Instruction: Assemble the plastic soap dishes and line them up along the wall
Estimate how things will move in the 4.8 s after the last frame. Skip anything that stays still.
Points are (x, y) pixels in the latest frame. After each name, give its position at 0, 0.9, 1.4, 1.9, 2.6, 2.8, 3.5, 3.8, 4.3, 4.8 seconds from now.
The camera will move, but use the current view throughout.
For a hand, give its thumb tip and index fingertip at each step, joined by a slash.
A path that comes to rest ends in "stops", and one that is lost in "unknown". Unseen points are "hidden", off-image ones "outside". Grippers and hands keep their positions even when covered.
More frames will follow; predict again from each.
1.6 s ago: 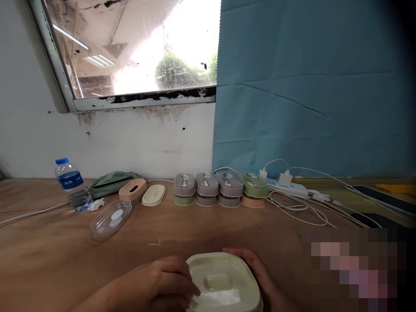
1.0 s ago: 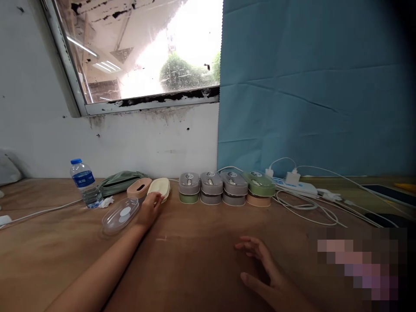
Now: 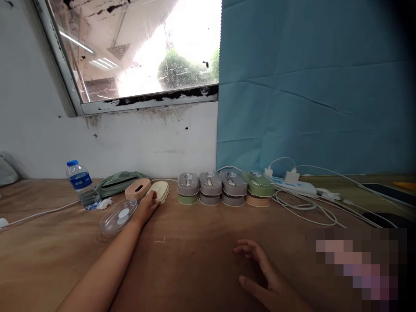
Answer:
clear soap dish lid: (188, 179) (187, 179) (191, 219) (216, 276) (232, 245) (236, 253) (190, 227) (125, 203) (121, 214) (120, 216)
grey slotted soap dish insert: (188, 185) (187, 184) (192, 228) (217, 293) (219, 295) stops
left hand: (160, 202)/(158, 198) (193, 190)/(182, 179) (180, 246)/(172, 219) outside/(197, 259) (191, 280)/(207, 276) (196, 282)/(216, 285) (180, 263)/(183, 259) (128, 222)/(130, 220) (117, 225)/(117, 226) (124, 222)/(122, 212)
right hand: (244, 273)/(240, 244) (248, 286)/(242, 284) (241, 271)/(238, 256) outside/(231, 246) (264, 253)/(242, 242) unknown

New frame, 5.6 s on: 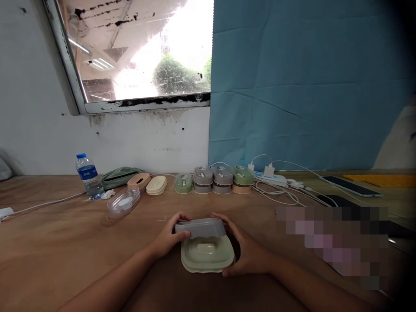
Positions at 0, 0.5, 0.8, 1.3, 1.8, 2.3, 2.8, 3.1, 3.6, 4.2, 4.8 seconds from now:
grey slotted soap dish insert: (201, 228) (172, 208) (173, 211) (147, 171) (141, 175) stops
cream soap dish base: (207, 253) (210, 245) (210, 245) (211, 243) (211, 240) (212, 234) (215, 235) (177, 182) (159, 180) (159, 180) (156, 182)
left hand: (191, 234)/(191, 221) (176, 221)/(168, 215) (175, 230)/(175, 220) (148, 179)/(148, 176) (142, 181)/(141, 179) (170, 205)/(174, 192) (195, 258)/(204, 250) (173, 198)/(174, 197) (161, 185)/(161, 183) (163, 189)/(161, 182) (189, 188)/(180, 178)
right hand: (228, 278)/(216, 214) (228, 275)/(214, 234) (229, 275)/(215, 238) (230, 272)/(216, 241) (224, 266)/(216, 241) (226, 255)/(220, 237) (230, 251)/(229, 238) (230, 226)/(226, 213) (229, 225)/(228, 221) (229, 225)/(229, 223) (230, 226)/(230, 224)

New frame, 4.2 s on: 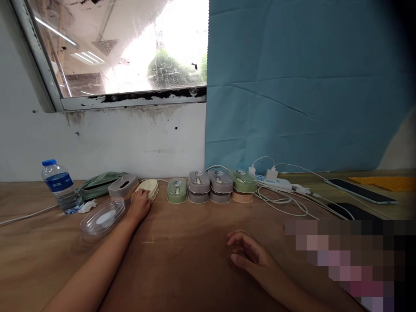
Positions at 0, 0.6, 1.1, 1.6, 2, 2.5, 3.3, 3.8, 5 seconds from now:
clear soap dish lid: (177, 185) (175, 187) (197, 255) (197, 255) (182, 241) (174, 238) (100, 214) (102, 215) (97, 218)
green slotted soap dish insert: (177, 191) (176, 191) (196, 272) (203, 303) (201, 304) (204, 300) (204, 302) stops
left hand: (152, 199)/(150, 190) (182, 198)/(172, 185) (190, 292)/(186, 247) (185, 270)/(185, 251) (165, 231)/(169, 232) (176, 256)/(182, 251) (106, 211)/(109, 207) (109, 214)/(114, 205) (138, 224)/(137, 211)
right hand: (232, 253)/(231, 248) (232, 255)/(232, 251) (234, 267)/(226, 243) outside/(217, 238) outside/(215, 245) outside/(215, 267) outside/(215, 273) outside/(215, 277) outside/(214, 263)

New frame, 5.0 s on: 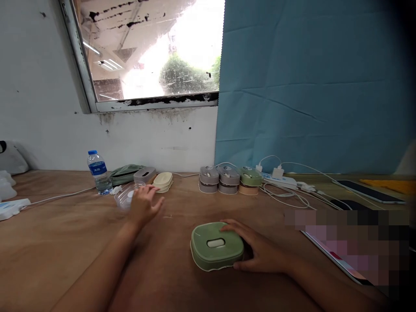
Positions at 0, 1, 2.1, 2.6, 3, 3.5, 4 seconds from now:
green slotted soap dish insert: (216, 244) (199, 215) (154, 199) stops
cream soap dish base: (216, 245) (218, 245) (218, 243) (219, 242) (220, 245) (220, 231) (196, 187)
left hand: (163, 200)/(161, 191) (199, 228)/(192, 214) (160, 207)/(156, 206) (169, 182)/(165, 179) (164, 186)/(163, 186) (201, 212)/(203, 208) (190, 198)/(188, 198)
right hand: (238, 271)/(222, 231) (237, 268)/(226, 214) (237, 266)/(223, 221) (239, 269)/(223, 224) (240, 271)/(223, 225) (235, 244)/(230, 230) (236, 223)/(235, 203)

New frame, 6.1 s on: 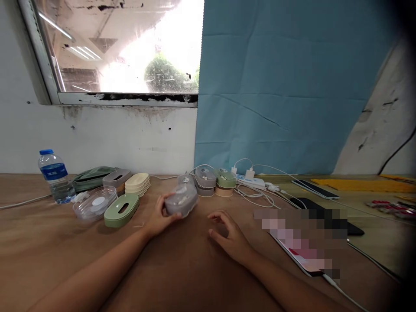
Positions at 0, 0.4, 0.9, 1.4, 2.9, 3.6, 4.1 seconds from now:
clear soap dish lid: (181, 197) (185, 251) (187, 247) (184, 223) (91, 200) (81, 206) (81, 206)
grey slotted soap dish insert: (182, 202) (187, 258) (190, 254) (190, 254) (190, 254) (190, 254) (187, 248)
cream soap dish base: hidden (186, 260) (190, 256) (190, 256) (190, 256) (189, 255) (185, 250)
left hand: (180, 213)/(174, 193) (158, 291)/(176, 240) (168, 268)/(177, 230) (163, 224)/(164, 215) (99, 203)/(102, 201) (122, 208)/(121, 196) (178, 280)/(180, 228)
right hand: (213, 230)/(209, 220) (211, 282)/(194, 232) (208, 269)/(197, 231) (206, 220)/(201, 211) (207, 224)/(207, 224) (201, 251)/(194, 231) (200, 279)/(192, 226)

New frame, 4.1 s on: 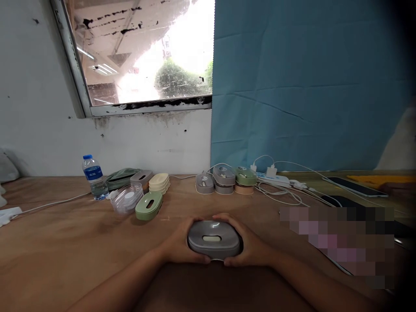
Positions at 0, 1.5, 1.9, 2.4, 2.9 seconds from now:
grey slotted soap dish insert: (213, 239) (209, 238) (201, 216) (155, 194) (152, 200)
cream soap dish base: (212, 241) (210, 260) (209, 246) stops
left hand: (207, 267)/(204, 222) (194, 261)/(201, 243) (189, 235)/(191, 223) (159, 205)/(159, 199) (156, 205)/(156, 201)
right hand: (228, 267)/(215, 219) (228, 271)/(217, 214) (227, 265)/(222, 207) (229, 265)/(217, 218) (229, 265)/(217, 217)

